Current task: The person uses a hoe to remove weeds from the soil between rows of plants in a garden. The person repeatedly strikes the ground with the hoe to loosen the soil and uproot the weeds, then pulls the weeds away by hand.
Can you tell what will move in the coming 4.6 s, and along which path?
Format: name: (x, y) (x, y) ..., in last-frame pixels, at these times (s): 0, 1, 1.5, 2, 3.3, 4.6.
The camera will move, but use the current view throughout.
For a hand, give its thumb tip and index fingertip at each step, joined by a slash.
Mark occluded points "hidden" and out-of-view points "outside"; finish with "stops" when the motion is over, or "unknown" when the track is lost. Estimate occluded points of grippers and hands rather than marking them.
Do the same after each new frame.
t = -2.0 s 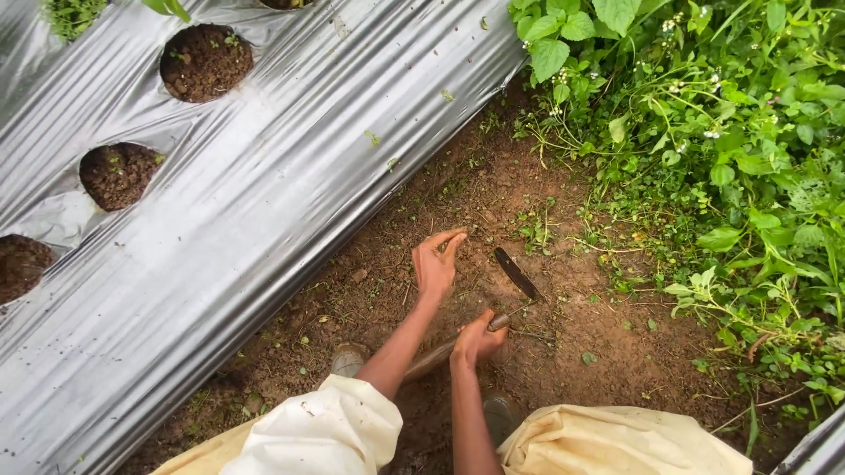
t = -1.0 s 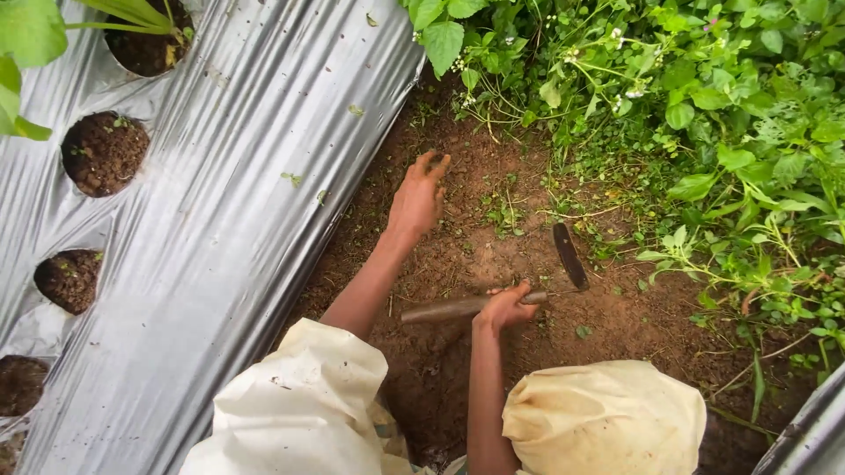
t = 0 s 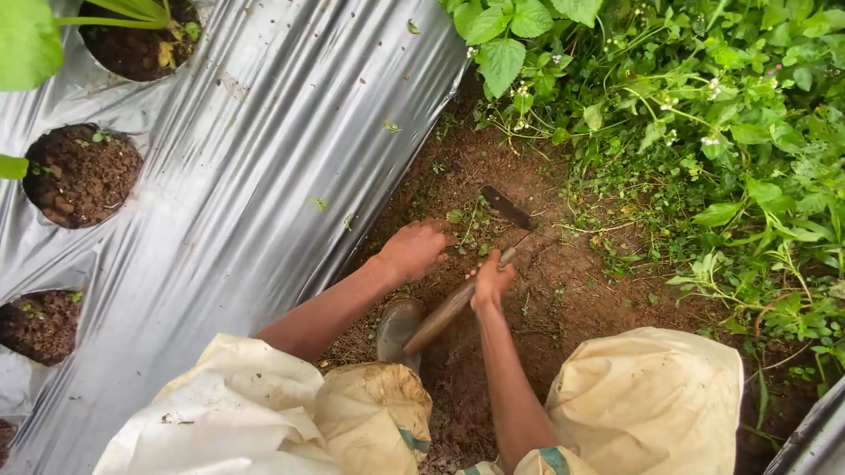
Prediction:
small hoe with wooden handle: (499, 261) (506, 265) (510, 247) (505, 269) (491, 264) (493, 266)
left hand: (441, 259)/(441, 250) (415, 253)/(423, 240) (426, 240)/(432, 217) (475, 220)/(485, 195) (445, 200)/(452, 173) (471, 220)/(476, 209)
right hand: (497, 252)/(488, 257) (496, 261)/(492, 270) (494, 247)/(501, 256) (486, 275)/(492, 265) (483, 263)/(482, 270) (480, 271)/(491, 259)

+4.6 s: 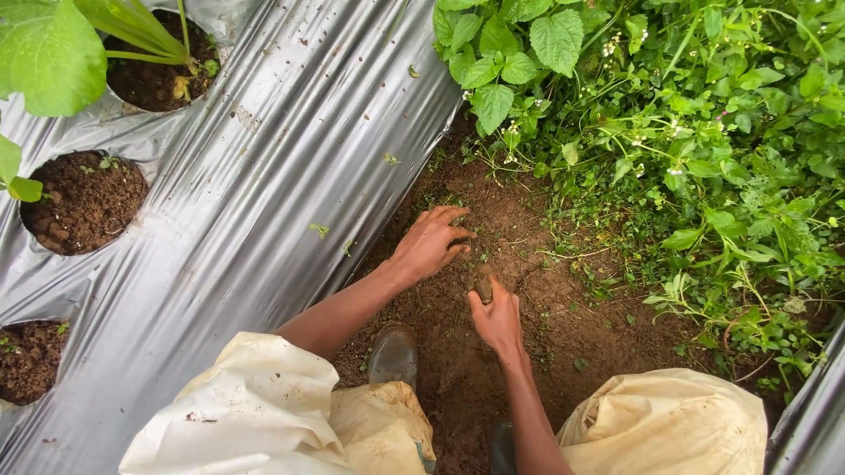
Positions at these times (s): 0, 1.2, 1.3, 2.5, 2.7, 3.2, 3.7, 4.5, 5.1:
small hoe with wooden handle: (485, 293) (513, 293) (515, 294) (511, 287) (499, 290) (493, 294) (496, 292) (528, 293) (526, 298)
left hand: (465, 249)/(469, 239) (443, 249)/(443, 241) (442, 250)/(442, 240) (446, 264)/(454, 236) (461, 252)/(473, 226) (465, 246)/(467, 236) (457, 246)/(454, 241) (446, 227)/(445, 223) (475, 286)/(500, 226)
right hand: (473, 298)/(482, 287) (494, 298)/(496, 307) (495, 298)/(498, 307) (497, 292)/(501, 301) (484, 297)/(488, 304) (480, 295)/(491, 277) (477, 298)/(479, 301) (508, 293)/(509, 303) (511, 296)/(512, 305)

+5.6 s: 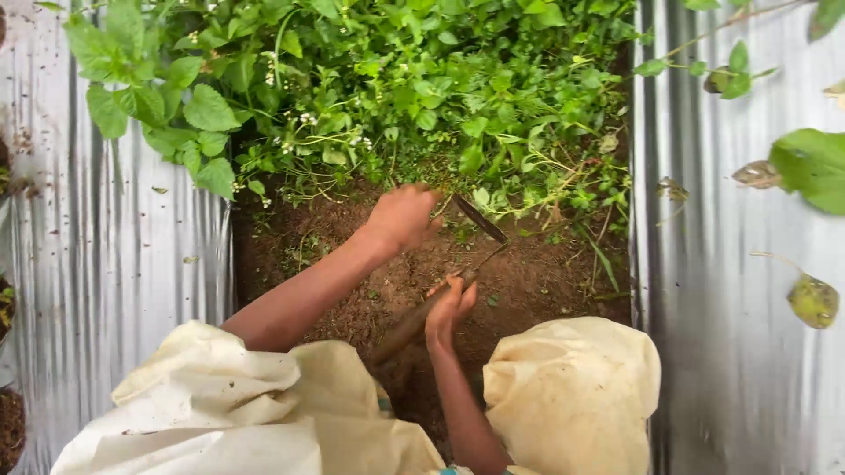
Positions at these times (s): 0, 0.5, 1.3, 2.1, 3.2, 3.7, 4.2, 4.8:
small hoe with wooden handle: (462, 280) (524, 275) (523, 269) (548, 249) (553, 246) (558, 244) (562, 240) (568, 235)
left hand: (443, 229)/(437, 211) (600, 185)/(595, 163) (547, 183)/(568, 183) (532, 177)/(545, 176) (565, 167)/(572, 161) (537, 184)/(547, 181) (536, 191)/(556, 177) (539, 192)/(550, 189)
right hand: (452, 278)/(453, 279) (534, 272)/(539, 270) (505, 262)/(527, 270) (534, 236)/(542, 241) (535, 239)/(547, 243) (543, 232)/(540, 240) (551, 228)/(549, 235) (545, 232)/(552, 236)

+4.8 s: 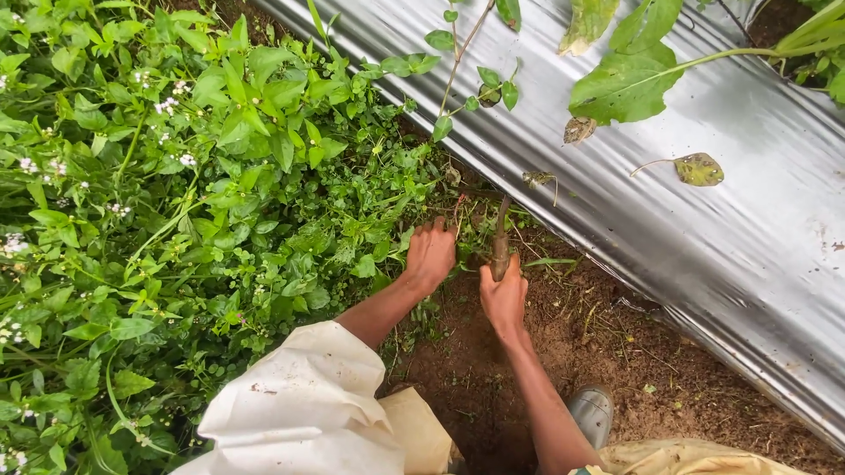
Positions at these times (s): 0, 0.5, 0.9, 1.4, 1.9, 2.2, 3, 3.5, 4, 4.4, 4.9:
small hoe with wooden handle: (500, 257) (496, 255) (489, 258) (492, 261) (556, 307) (557, 308) (550, 306) (552, 307) (571, 315) (570, 318) (556, 315)
long grassy weed stalk: (547, 261) (547, 261) (547, 261) (547, 261) (547, 261) (547, 261) (547, 261) (535, 264) (522, 265) (557, 275) (536, 275)
left hand: (446, 247)/(450, 237) (453, 257)/(459, 233) (437, 247)/(449, 238) (457, 252)/(460, 242) (499, 233)/(514, 218) (523, 240)/(515, 220) (492, 249)/(508, 235) (484, 253)/(490, 251) (471, 266)/(476, 249) (510, 309)/(511, 296) (487, 282)/(488, 287)
right hand: (484, 272)/(491, 268) (481, 267)/(487, 271) (480, 274)/(486, 273) (484, 279)/(488, 279) (535, 299)/(536, 304) (537, 301)/(538, 307) (532, 297)/(533, 303) (535, 296)/(536, 301) (550, 306)/(552, 311) (551, 309)/(551, 312) (538, 305)/(540, 308)

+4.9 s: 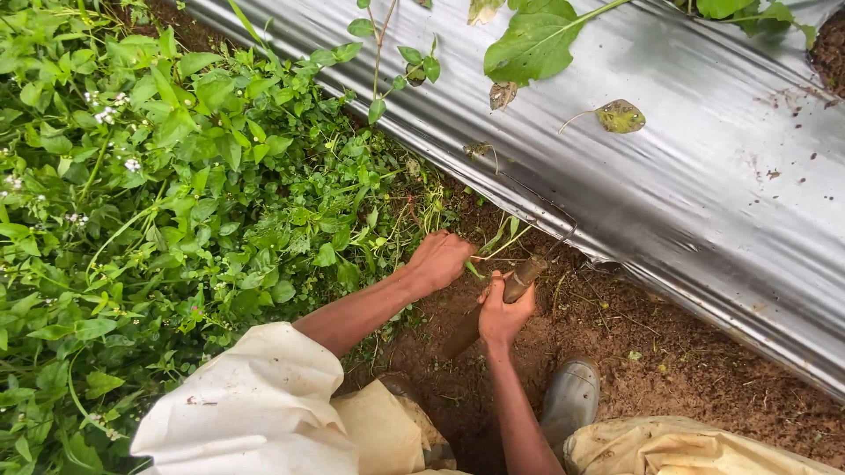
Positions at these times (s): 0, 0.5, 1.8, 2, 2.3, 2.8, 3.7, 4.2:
small hoe with wooden handle: (516, 282) (508, 296) (475, 260) (475, 254) (469, 237) (456, 238) (460, 236) (472, 241)
long grassy weed stalk: (494, 245) (457, 221) (418, 165) (409, 161) (409, 158) (400, 166) (406, 191) (420, 198)
left hand: (454, 261)/(456, 266) (402, 239)/(410, 241) (414, 210)/(420, 189) (404, 215)/(413, 197) (403, 215)/(414, 200) (406, 228)/(417, 220) (406, 237)/(420, 225) (410, 234)/(419, 225)
right hand: (498, 274)/(500, 277) (489, 289)/(492, 290) (457, 260)/(464, 266) (458, 256)/(466, 263) (450, 242)/(457, 249) (444, 248)/(451, 253) (451, 249)/(457, 251) (458, 247)/(464, 251)

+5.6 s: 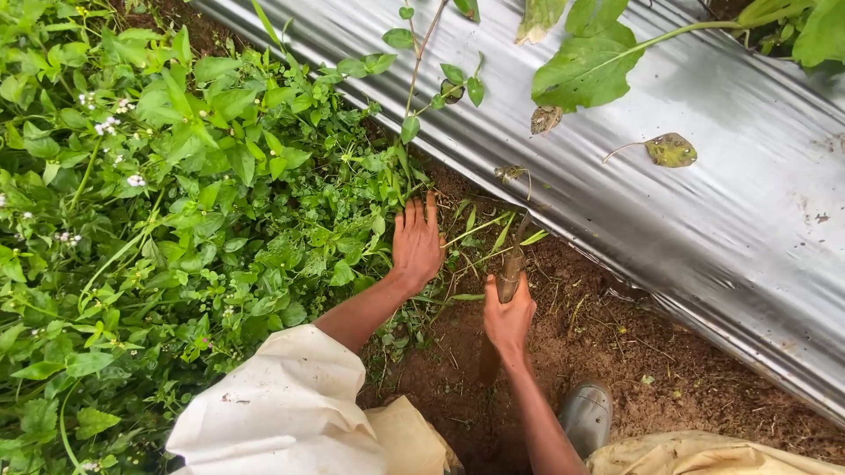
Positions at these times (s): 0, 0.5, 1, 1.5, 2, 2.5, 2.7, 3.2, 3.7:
small hoe with wooden handle: (510, 274) (494, 261) (475, 249) (486, 246) (478, 247) (479, 253) (476, 270) (483, 284) (482, 292)
long grassy weed stalk: (459, 232) (433, 204) (421, 193) (420, 197) (416, 195) (417, 203) (420, 204) (416, 201) (410, 205)
left hand: (443, 236)/(429, 194) (433, 240)/(428, 226) (424, 242)/(427, 230) (425, 243)/(426, 234) (424, 246)/(424, 238) (420, 250)/(422, 240) (418, 252)/(420, 242) (415, 257)/(420, 248) (410, 261)/(415, 253)
right hand: (490, 283)/(494, 290) (480, 270)/(483, 271) (467, 261)/(472, 261) (470, 254)/(477, 258) (464, 254)/(469, 257) (468, 264)/(473, 267) (470, 288)/(474, 287) (467, 302)/(475, 306) (464, 305)/(471, 312)

